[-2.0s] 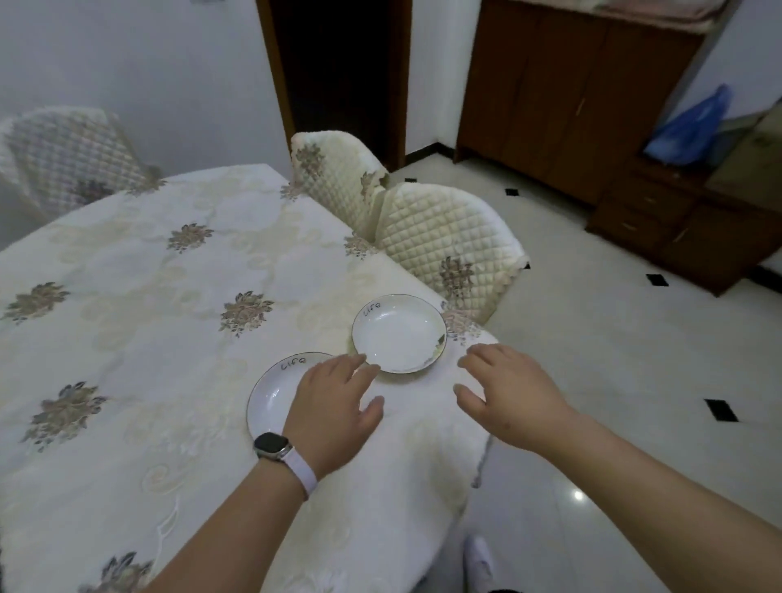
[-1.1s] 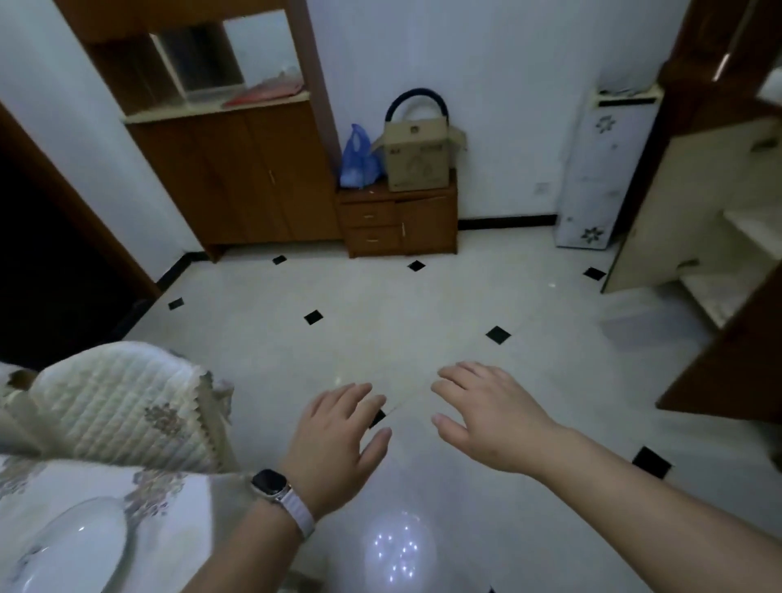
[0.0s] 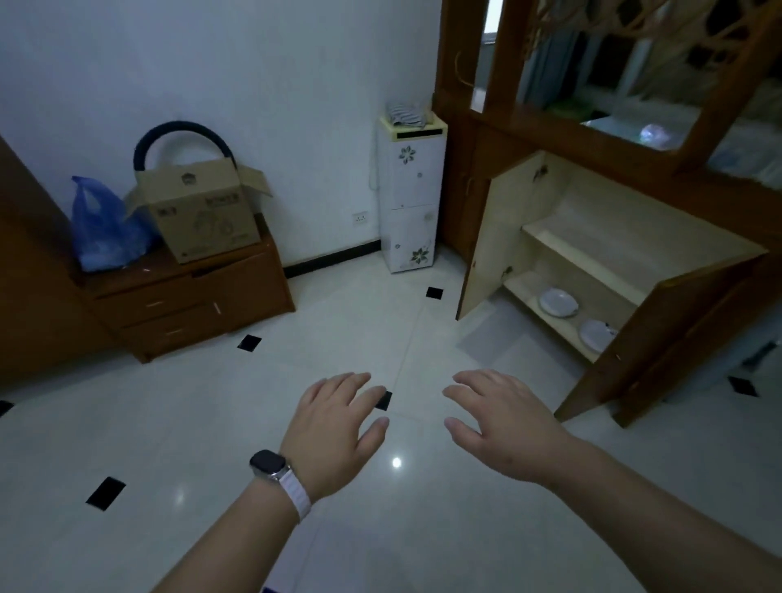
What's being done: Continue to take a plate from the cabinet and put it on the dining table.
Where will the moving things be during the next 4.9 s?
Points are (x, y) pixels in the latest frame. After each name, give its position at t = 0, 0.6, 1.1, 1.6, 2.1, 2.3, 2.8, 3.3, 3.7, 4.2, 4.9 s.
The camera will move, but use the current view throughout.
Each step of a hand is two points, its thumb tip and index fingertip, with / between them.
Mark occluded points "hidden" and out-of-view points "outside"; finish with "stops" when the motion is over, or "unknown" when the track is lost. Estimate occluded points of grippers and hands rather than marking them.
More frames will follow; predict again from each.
left hand: (380, 420)/(378, 397) (448, 295)/(447, 282) (511, 230)/(509, 225) (544, 215)/(546, 212) (549, 187)/(553, 187) (554, 191)/(559, 194) (566, 223)/(565, 227) (543, 284)/(541, 285) (539, 298)/(538, 297) (546, 294)/(546, 296) (543, 297)/(546, 295)
right hand: (447, 415)/(442, 386) (493, 285)/(494, 277) (558, 219)/(557, 227) (580, 212)/(584, 218) (576, 193)/(586, 201) (584, 194)/(592, 206) (594, 228)/(600, 240) (567, 296)/(573, 301) (564, 307)/(569, 310) (571, 309)/(576, 313) (569, 311)/(572, 311)

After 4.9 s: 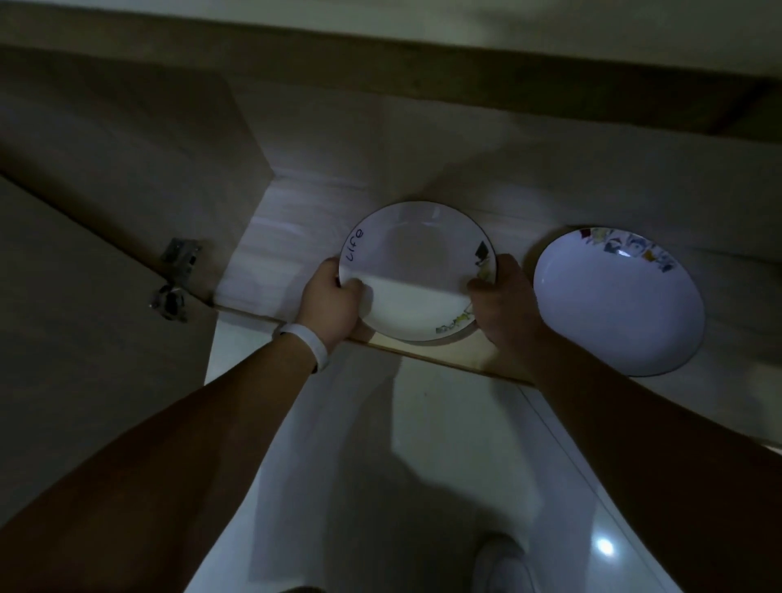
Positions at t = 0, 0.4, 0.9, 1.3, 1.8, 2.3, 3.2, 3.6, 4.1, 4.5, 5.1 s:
white plate with yellow-green cartoon rim: (417, 271) (404, 325) (311, 535) hidden hidden hidden hidden hidden hidden hidden hidden
left hand: (362, 283)/(363, 265) (330, 342)/(344, 315) (81, 521)/(103, 428) unknown
right hand: (469, 283)/(477, 272) (474, 339)/(465, 327) outside/(562, 529) unknown

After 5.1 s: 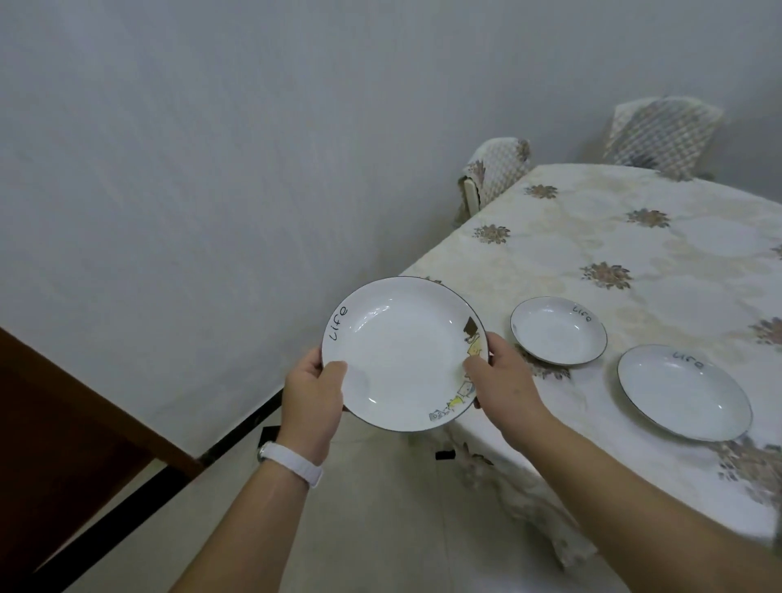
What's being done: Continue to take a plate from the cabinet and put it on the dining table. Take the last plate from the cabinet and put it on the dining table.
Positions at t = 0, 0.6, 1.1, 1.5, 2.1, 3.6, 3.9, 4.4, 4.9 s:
white plate with yellow-green cartoon rim: (404, 353) (376, 255) (413, 243) (445, 229) (474, 246) (473, 266) (473, 266) (473, 266) hidden
left hand: (340, 368)/(355, 355) (337, 256)/(346, 244) (381, 242)/(390, 234) (414, 228)/(424, 220) (447, 243)/(459, 238) (449, 232)/(460, 240) (454, 243)/(470, 249) (454, 293)/(477, 298) (440, 489)/(482, 512)
right hand: (474, 365)/(458, 354) (418, 270)/(408, 260) (447, 259)/(438, 246) (476, 243)/(470, 234) (499, 261)/(499, 257) (485, 262)/(504, 268) (469, 265)/(492, 279) (451, 318)/(479, 345) (385, 575)/outside

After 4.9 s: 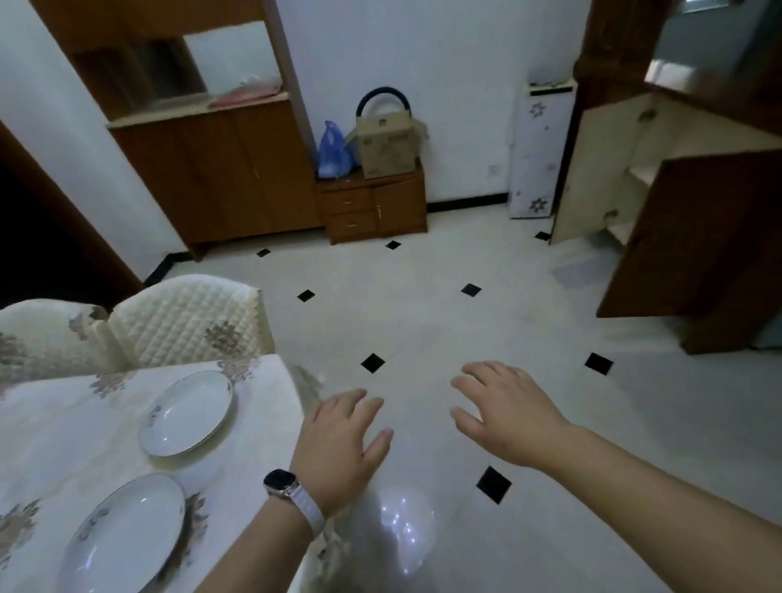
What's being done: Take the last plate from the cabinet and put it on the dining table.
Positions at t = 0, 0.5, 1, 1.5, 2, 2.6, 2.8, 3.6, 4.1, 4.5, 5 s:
left hand: (386, 431)/(377, 408) (446, 312)/(439, 305) (434, 216)/(437, 215) (460, 188)/(463, 187) (522, 152)/(522, 154) (554, 133)/(557, 134) (560, 125)/(563, 129) (607, 108)/(613, 114) (656, 112)/(659, 118) (670, 133)/(675, 140) (657, 195)/(662, 203)
right hand: (457, 406)/(453, 382) (521, 321)/(521, 306) (482, 232)/(489, 227) (495, 194)/(502, 192) (548, 156)/(553, 156) (580, 141)/(588, 141) (587, 132)/(596, 134) (630, 107)/(641, 119) (675, 116)/(683, 127) (687, 138)/(692, 151) (670, 206)/(676, 213)

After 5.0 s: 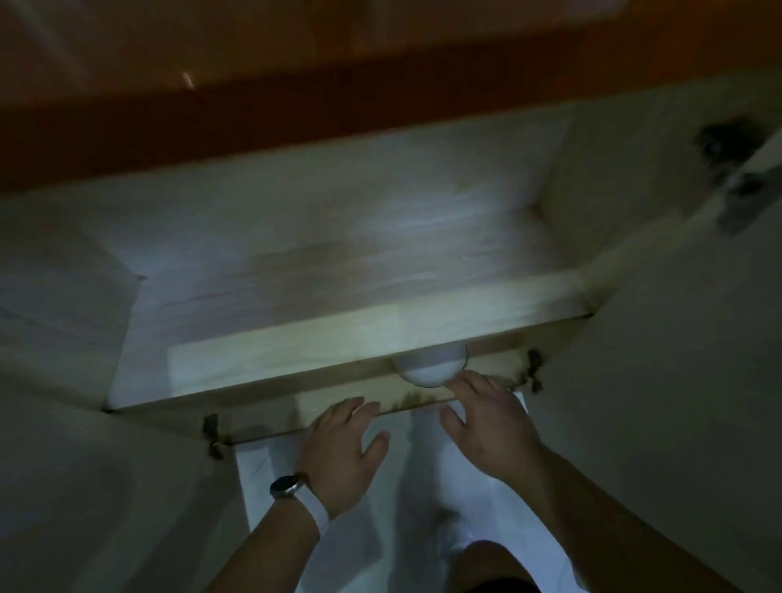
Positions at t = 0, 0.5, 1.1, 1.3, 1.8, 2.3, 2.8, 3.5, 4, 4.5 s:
white plate with multicolored cartoon rim: (430, 363) (430, 363) (427, 355) (427, 354) (426, 366) (431, 405) (445, 481) hidden hidden hidden
left hand: (386, 432)/(378, 405) (390, 406)/(383, 392) (394, 363)/(396, 373) (398, 358)/(399, 365) (394, 369)/(395, 366) (393, 408)/(396, 407) (374, 485)/(380, 465) unknown
right hand: (445, 409)/(447, 393) (444, 390)/(451, 378) (456, 361)/(460, 369) (453, 359)/(455, 361) (457, 375)/(451, 369) (470, 413)/(465, 402) (523, 498)/(507, 481) unknown

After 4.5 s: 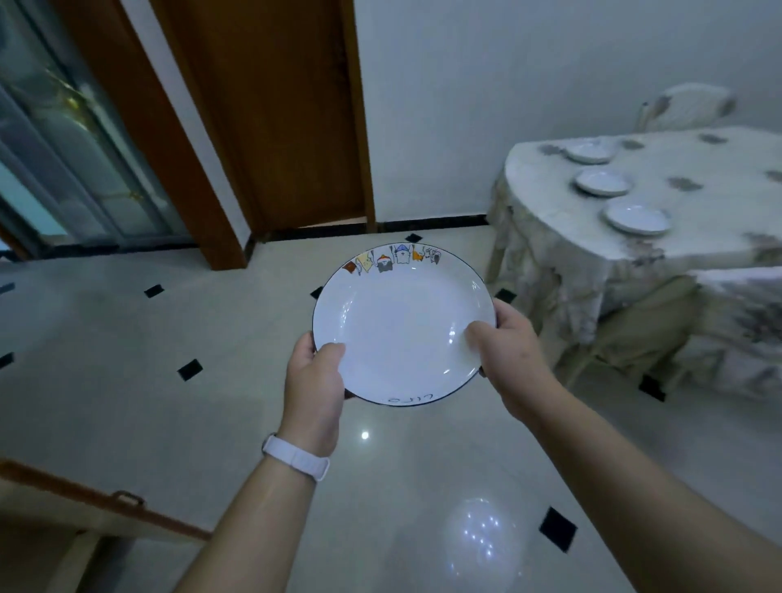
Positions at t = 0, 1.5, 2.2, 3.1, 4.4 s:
white plate with multicolored cartoon rim: (404, 324) (478, 142) (533, 99) (527, 89) (547, 148)
left hand: (341, 349)/(348, 330) (448, 150)/(455, 152) (505, 109)/(513, 106) (511, 105)/(516, 101) (534, 151)/(536, 150)
right hand: (475, 337)/(457, 325) (508, 168)/(503, 157) (557, 121)/(554, 113) (540, 111)/(545, 102) (550, 168)/(559, 172)

